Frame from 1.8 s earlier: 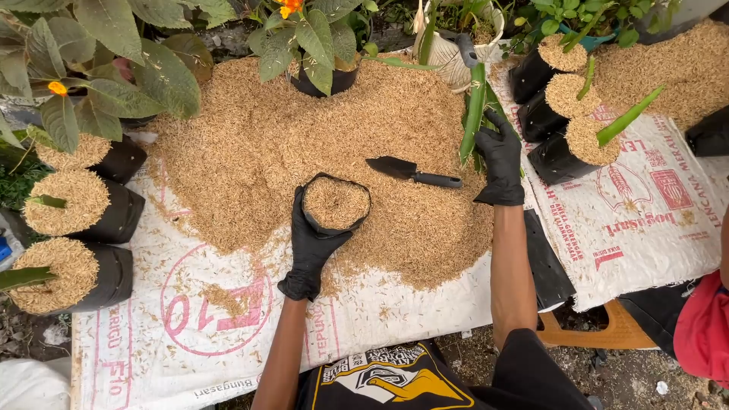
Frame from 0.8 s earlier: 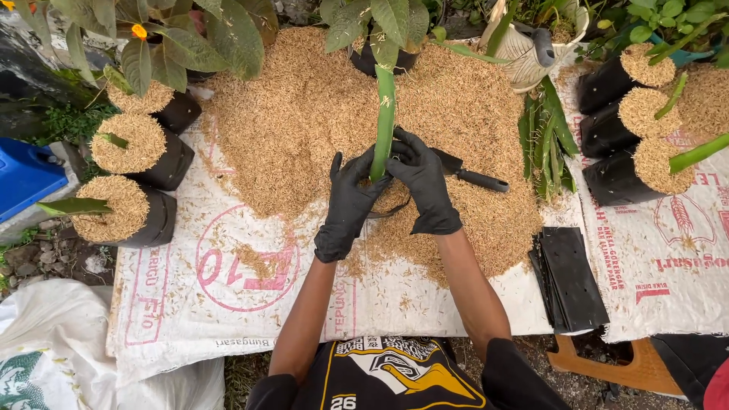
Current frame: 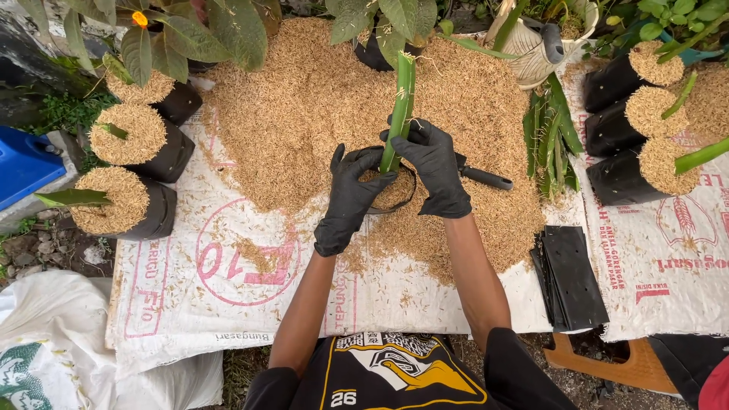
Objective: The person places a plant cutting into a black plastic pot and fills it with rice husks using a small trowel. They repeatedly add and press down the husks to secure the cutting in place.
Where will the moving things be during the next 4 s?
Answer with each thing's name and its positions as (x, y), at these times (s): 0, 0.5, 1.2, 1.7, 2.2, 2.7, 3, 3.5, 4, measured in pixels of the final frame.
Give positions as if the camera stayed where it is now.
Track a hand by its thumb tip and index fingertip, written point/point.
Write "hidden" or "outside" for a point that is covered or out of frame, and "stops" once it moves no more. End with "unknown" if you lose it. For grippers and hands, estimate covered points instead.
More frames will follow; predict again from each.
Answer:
green cactus cutting: (401, 114) (414, 118) (414, 108) (404, 114) (400, 143) (390, 160) (375, 150) (385, 162) (382, 164)
left hand: (398, 171)/(386, 148) (395, 173)/(387, 157) (399, 175)/(389, 150) (393, 167)/(390, 156) (385, 204)/(384, 195) (385, 196)/(344, 147) (386, 204)/(352, 149) (388, 208)/(350, 153) (387, 194)/(350, 154)
right hand: (407, 123)/(396, 121) (388, 129)/(407, 111) (400, 130)/(402, 102) (382, 137)/(388, 112) (383, 163)/(387, 135) (376, 169)/(386, 152) (368, 178)/(382, 162) (368, 189)/(380, 171) (369, 177)/(383, 168)

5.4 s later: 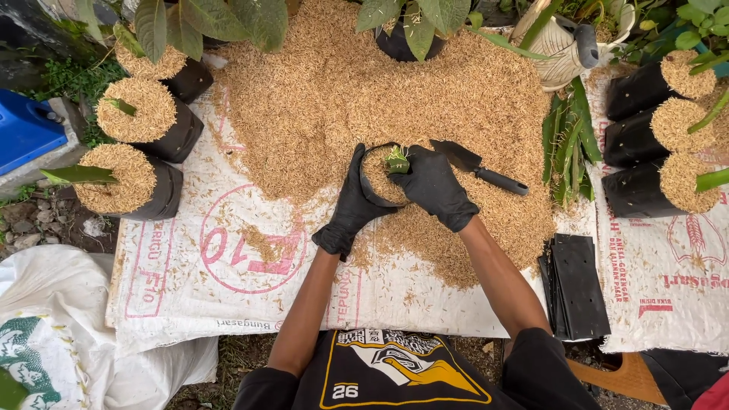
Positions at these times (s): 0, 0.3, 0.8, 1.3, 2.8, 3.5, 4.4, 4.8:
small black trowel: (476, 169) (476, 169) (476, 169) (476, 169) (476, 169) (486, 170) (460, 139) (489, 165)
left hand: (403, 212)/(362, 147) (405, 212)/(364, 148) (406, 208)/(368, 149) (406, 206)/(365, 148) (405, 205)/(357, 147) (397, 178)/(384, 151) (400, 178)/(391, 150) (415, 207)/(399, 171)
right hand: (387, 171)/(399, 160) (387, 175)/(398, 162) (395, 172)/(409, 159) (384, 175)/(400, 164) (403, 183)/(411, 145) (486, 173)/(493, 174) (472, 139)/(473, 136) (503, 166)/(500, 160)

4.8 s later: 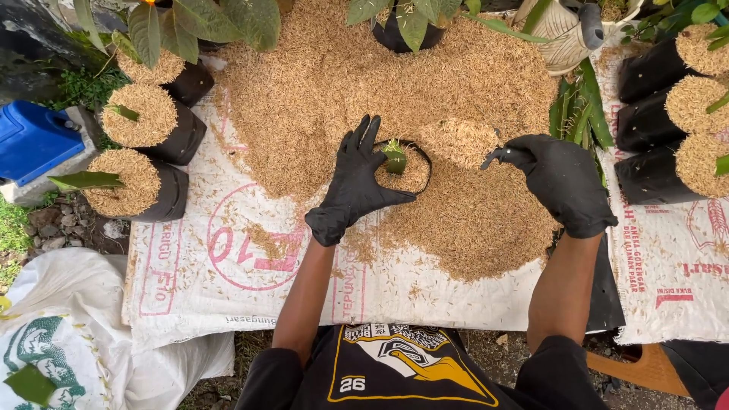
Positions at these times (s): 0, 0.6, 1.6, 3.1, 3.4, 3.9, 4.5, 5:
small black trowel: (490, 154) (485, 187) (479, 190) (477, 153) (468, 148) (467, 181) (441, 204) (477, 184)
left hand: (415, 199)/(398, 163) (388, 196)/(377, 177) (400, 198)/(381, 172) (396, 165)/(393, 156) (398, 165)/(391, 151) (397, 162)/(389, 151) (392, 163)/(386, 151) (390, 161)/(383, 147)
right hand: (504, 155)/(502, 148) (517, 192)/(501, 175) (509, 193)/(497, 174) (436, 150)/(443, 130) (439, 139)/(442, 121) (444, 167)/(442, 151) (436, 177)/(431, 163) (468, 163)/(464, 151)

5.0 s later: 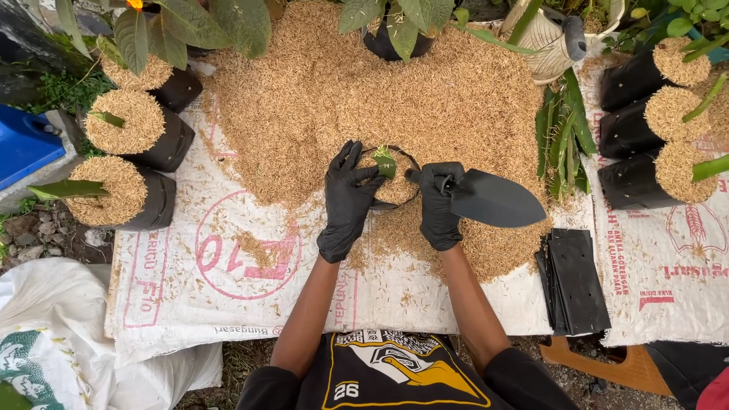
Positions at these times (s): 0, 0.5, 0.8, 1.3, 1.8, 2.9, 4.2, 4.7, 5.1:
small black trowel: (469, 194) (456, 157) (464, 149) (464, 180) (451, 192) (463, 171) (491, 99) (427, 124) (471, 129)
left hand: (384, 171)/(377, 158) (386, 172)/(379, 161) (392, 178)/(378, 157) (388, 174)/(384, 166) (388, 176)/(382, 167) (377, 162)/(373, 135) (398, 216)/(357, 157) stops
right hand: (460, 173)/(456, 161) (440, 147)/(445, 138) (436, 146)/(442, 136) (428, 165)/(435, 155) (443, 185)/(441, 177) (451, 159)/(446, 148) (496, 113)/(505, 97) (431, 131)/(426, 125) (473, 137)/(475, 123)

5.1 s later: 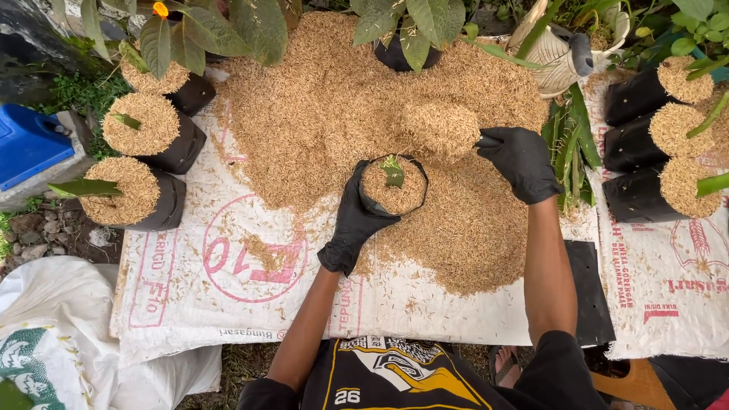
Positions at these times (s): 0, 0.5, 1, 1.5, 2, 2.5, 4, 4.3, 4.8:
small black trowel: (476, 138) (487, 204) (478, 178) (474, 181) (483, 184) (477, 180) (471, 188) (459, 168) (465, 195)
left hand: (401, 221)/(363, 164) (383, 216)/(375, 200) (381, 213)/(375, 178) (376, 177)/(377, 148) (372, 196)/(386, 185) (384, 188)/(389, 173) (401, 181)/(395, 167) stops
right hand: (477, 146)/(480, 132) (495, 216)/(490, 194) (491, 192)/(495, 166) (488, 202)/(491, 174) (474, 203)/(481, 174) (488, 190)/(503, 164) (440, 168)/(440, 153) (435, 154)/(436, 144) (427, 180)/(427, 174)

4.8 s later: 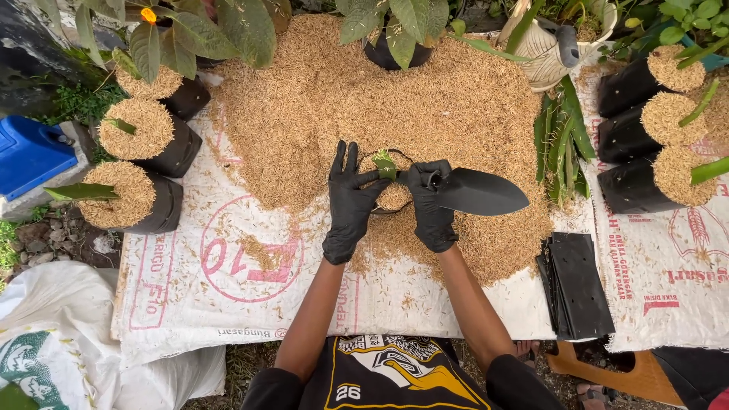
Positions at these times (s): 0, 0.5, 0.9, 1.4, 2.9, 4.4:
small black trowel: (457, 189) (461, 193) (450, 210) (467, 173) (471, 174) (465, 114)
left hand: (391, 179)/(382, 166) (390, 179)/(380, 166) (389, 175)/(382, 166) (386, 174)/(380, 165) (383, 162)/(386, 139) (399, 215)/(353, 162)
right hand: (418, 175)/(419, 170) (411, 174)/(411, 173) (411, 178)/(413, 179) (420, 161)/(421, 163) (420, 153)/(427, 155) (478, 106)/(483, 101)

